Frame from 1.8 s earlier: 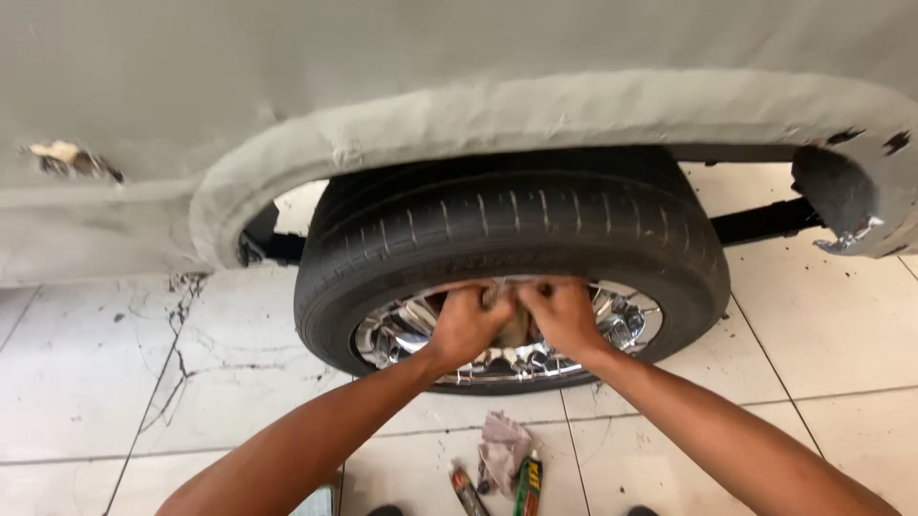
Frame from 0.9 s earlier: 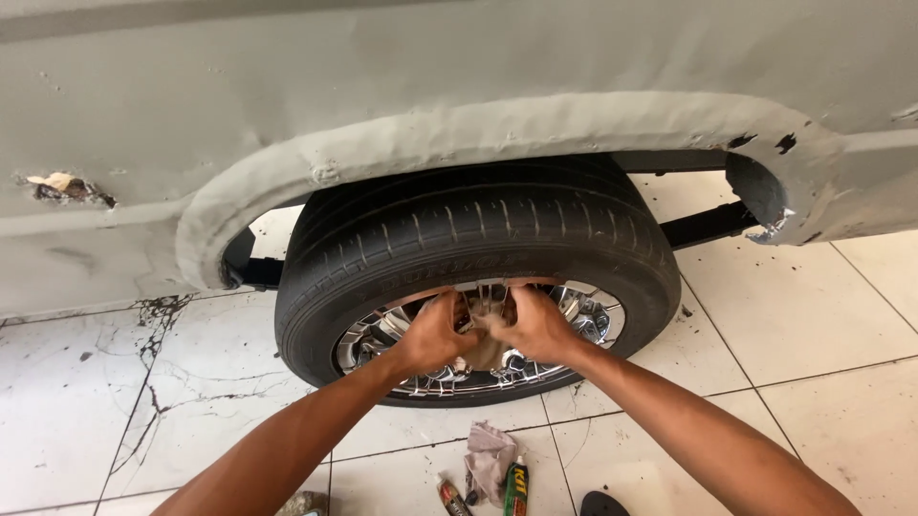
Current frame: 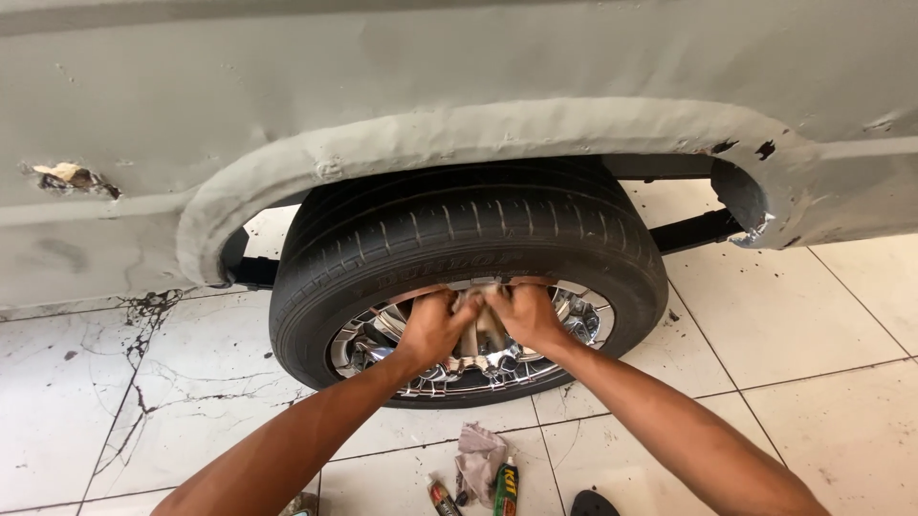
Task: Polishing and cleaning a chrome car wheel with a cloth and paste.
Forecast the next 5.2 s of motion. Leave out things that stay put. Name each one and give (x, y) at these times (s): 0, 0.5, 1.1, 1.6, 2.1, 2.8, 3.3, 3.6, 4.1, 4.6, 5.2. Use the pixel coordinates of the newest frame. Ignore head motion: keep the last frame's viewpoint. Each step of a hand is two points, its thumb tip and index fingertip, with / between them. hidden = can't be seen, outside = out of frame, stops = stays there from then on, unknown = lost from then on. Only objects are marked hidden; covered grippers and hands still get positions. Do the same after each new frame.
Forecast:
beige polishing cloth: (483, 321) (487, 319) (486, 318) (486, 331) (490, 318) (493, 338) (486, 318) (495, 329) (489, 318) (483, 334) (489, 335)
left hand: (475, 302)/(471, 318) (478, 297)/(468, 312) (474, 325)/(464, 320) (486, 326)/(463, 302) (483, 300)/(470, 303) (495, 326)/(477, 299) (480, 307)/(473, 305) (488, 328)/(471, 305) (481, 311)/(467, 313) (486, 344)/(467, 307) (483, 336)/(475, 298)
right hand: (489, 296)/(507, 320) (487, 288)/(483, 294) (487, 310)/(482, 316) (484, 318)/(479, 320) (495, 294)/(504, 317) (489, 317)/(486, 303) (495, 303)/(501, 315) (514, 321)/(498, 308) (499, 311)/(499, 311) (481, 330)/(483, 311) (489, 330)/(496, 309)

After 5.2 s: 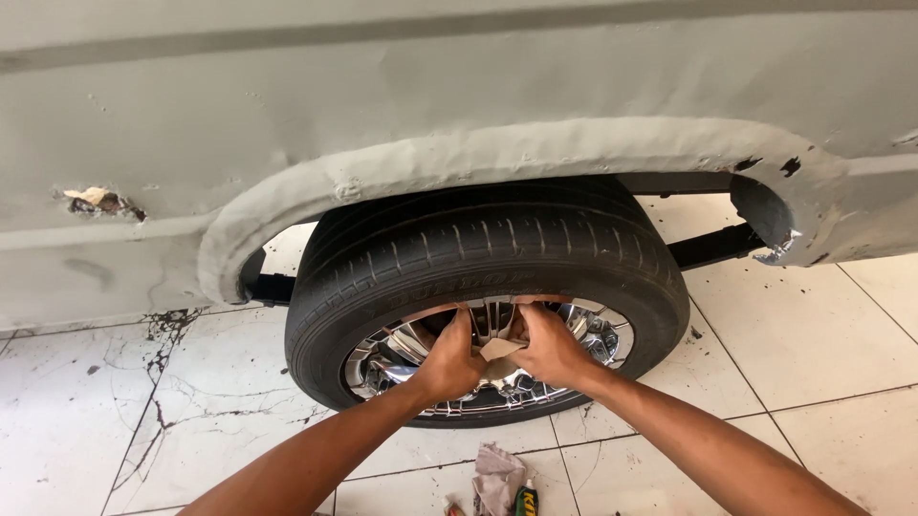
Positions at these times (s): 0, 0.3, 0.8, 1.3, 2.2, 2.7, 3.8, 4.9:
beige polishing cloth: (499, 355) (499, 360) (500, 336) (510, 336) (509, 347) (509, 368) (508, 354) (512, 359)
left hand: (493, 356)/(485, 318) (509, 365)/(489, 316) (487, 311)/(488, 317) (500, 316)/(487, 332) (506, 331)/(480, 346) (513, 350)/(485, 323) (501, 333)/(481, 329) (513, 337)/(481, 338)
right hand: (499, 350)/(506, 329) (490, 354)/(500, 323) (509, 309)/(507, 319) (519, 320)/(519, 333) (518, 330)/(500, 329) (536, 356)/(524, 314) (524, 342)/(525, 315) (519, 340)/(518, 320)

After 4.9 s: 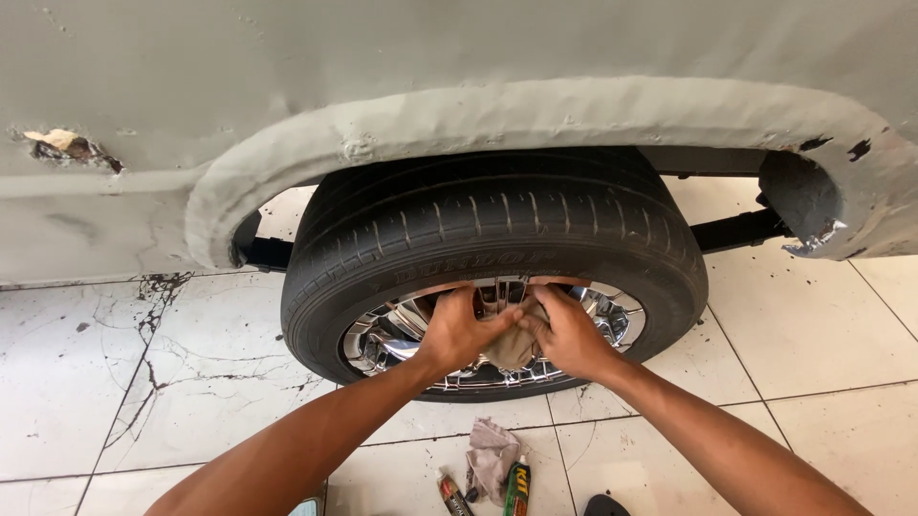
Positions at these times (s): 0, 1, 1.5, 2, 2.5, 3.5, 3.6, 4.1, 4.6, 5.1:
beige polishing cloth: (514, 340) (515, 319) (512, 338) (513, 334) (516, 309) (524, 302) (517, 294) (514, 305) (526, 305) (521, 296)
left hand: (516, 317)/(482, 318) (522, 302)/(500, 311) (527, 316)/(513, 318) (528, 316)/(508, 303) (511, 282)/(504, 289) (513, 283)/(504, 285) (516, 286)/(511, 297) (505, 283)/(509, 292) (501, 276)/(508, 292) (510, 283)/(501, 295)
right hand: (522, 320)/(521, 300) (503, 335)/(508, 312) (505, 326)/(518, 285) (513, 327)/(524, 285) (511, 306)/(520, 311) (521, 297)/(524, 304) (525, 273)/(514, 290) (510, 315)/(514, 305) (532, 281)/(548, 312) (542, 264)/(554, 299)

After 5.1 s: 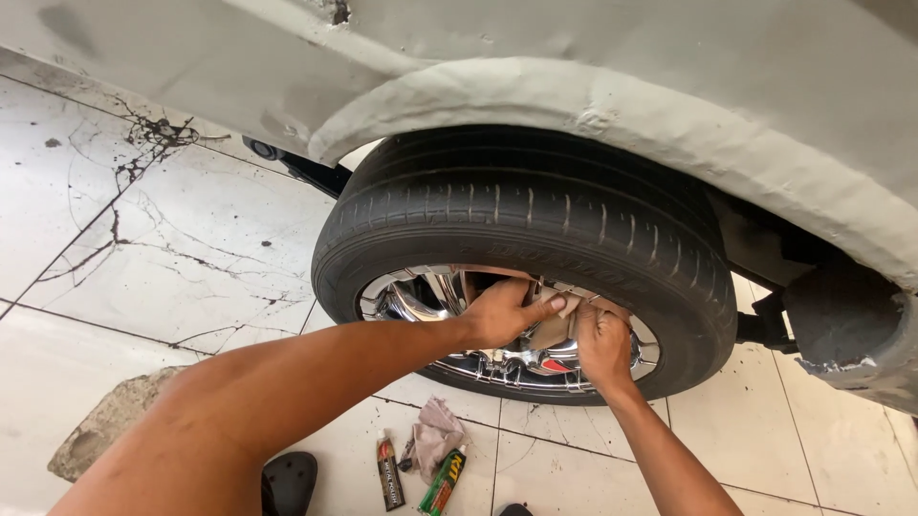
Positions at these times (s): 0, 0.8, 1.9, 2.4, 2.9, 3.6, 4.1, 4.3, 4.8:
beige polishing cloth: (554, 318) (549, 333) (544, 327) (559, 317) (542, 340) (560, 319) (557, 323) (544, 338) (551, 319)
left hand: (560, 304)/(536, 310) (546, 336)/(539, 306) (536, 345)/(531, 296) (549, 333)/(543, 299) (521, 342)/(525, 278) (561, 331)/(532, 284) (562, 335)/(533, 292) (555, 322)/(533, 282) (554, 299)/(536, 277)
right hand: (584, 298)/(575, 332) (553, 331)/(557, 329) (542, 324)/(550, 316) (560, 304)/(551, 307) (514, 344)/(547, 300) (584, 299)/(570, 325) (568, 330)/(561, 318) (535, 340)/(557, 298) (573, 290)/(566, 300)

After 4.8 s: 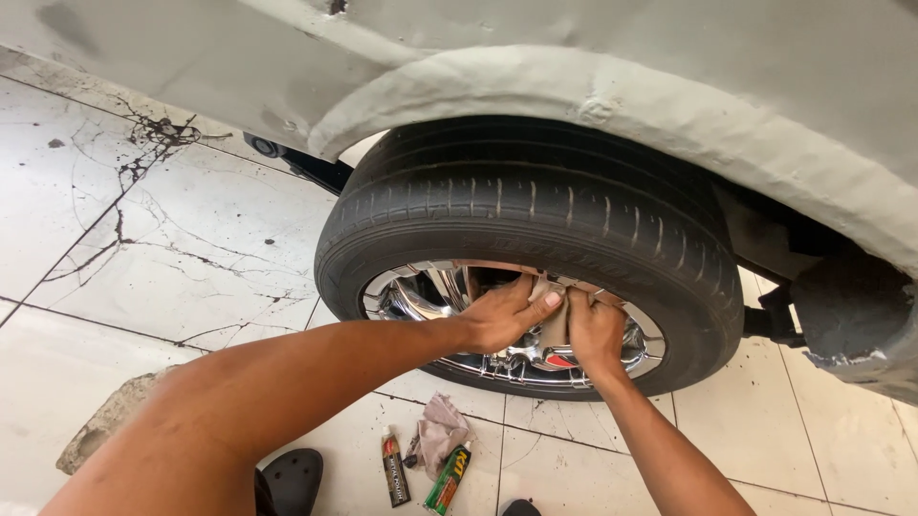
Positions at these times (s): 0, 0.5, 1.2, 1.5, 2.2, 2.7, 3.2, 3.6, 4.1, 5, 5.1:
beige polishing cloth: (554, 315) (559, 324) (562, 325) (554, 316) (551, 329) (553, 328) (575, 313) (552, 332) (541, 336) stops
left hand: (558, 296)/(538, 273) (559, 290)/(540, 289) (569, 315)/(540, 277) (562, 296)/(540, 283) (548, 346)/(539, 279) (540, 326)/(545, 287) (561, 319)/(546, 288) (529, 328)/(530, 284) (530, 337)/(534, 288) (519, 336)/(516, 295) (520, 337)/(518, 294)
right hand: (576, 286)/(569, 296) (555, 319)/(563, 312) (545, 323)/(561, 305) (580, 290)/(565, 303) (535, 325)/(561, 296) (553, 321)/(562, 312) (584, 300)/(573, 309) (556, 327)/(567, 302) (566, 334)/(557, 322) (555, 338)/(554, 339) (552, 337)/(553, 338)

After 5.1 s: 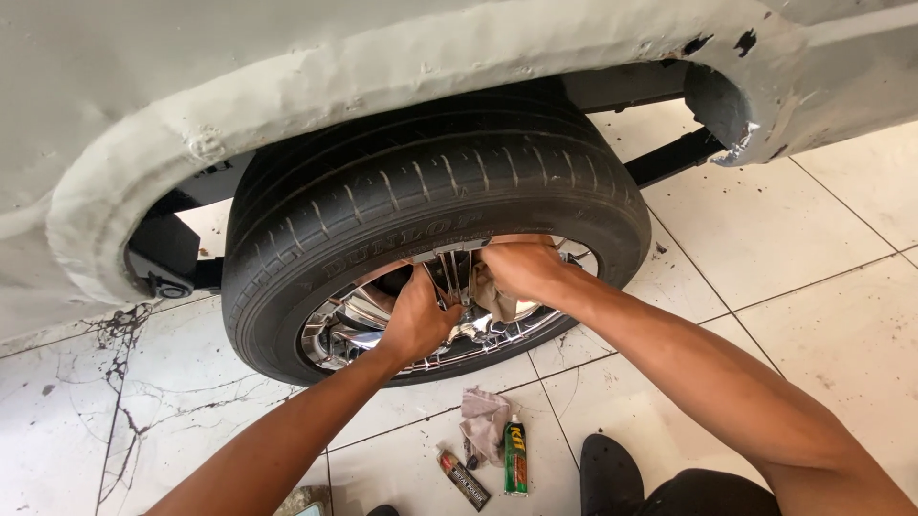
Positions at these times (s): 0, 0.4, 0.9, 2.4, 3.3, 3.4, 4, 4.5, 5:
left hand: (460, 307)/(437, 270) (461, 307)/(439, 277) (460, 299)/(439, 269) (456, 295)/(440, 261) (453, 290)/(433, 255) stops
right hand: (506, 282)/(508, 282) (507, 280)/(512, 282) (503, 293)/(498, 283) (489, 281)/(505, 264) (488, 281)/(498, 263) (486, 278)/(490, 255) (484, 274)/(487, 251) (488, 268)/(496, 256) (500, 268)/(511, 266)

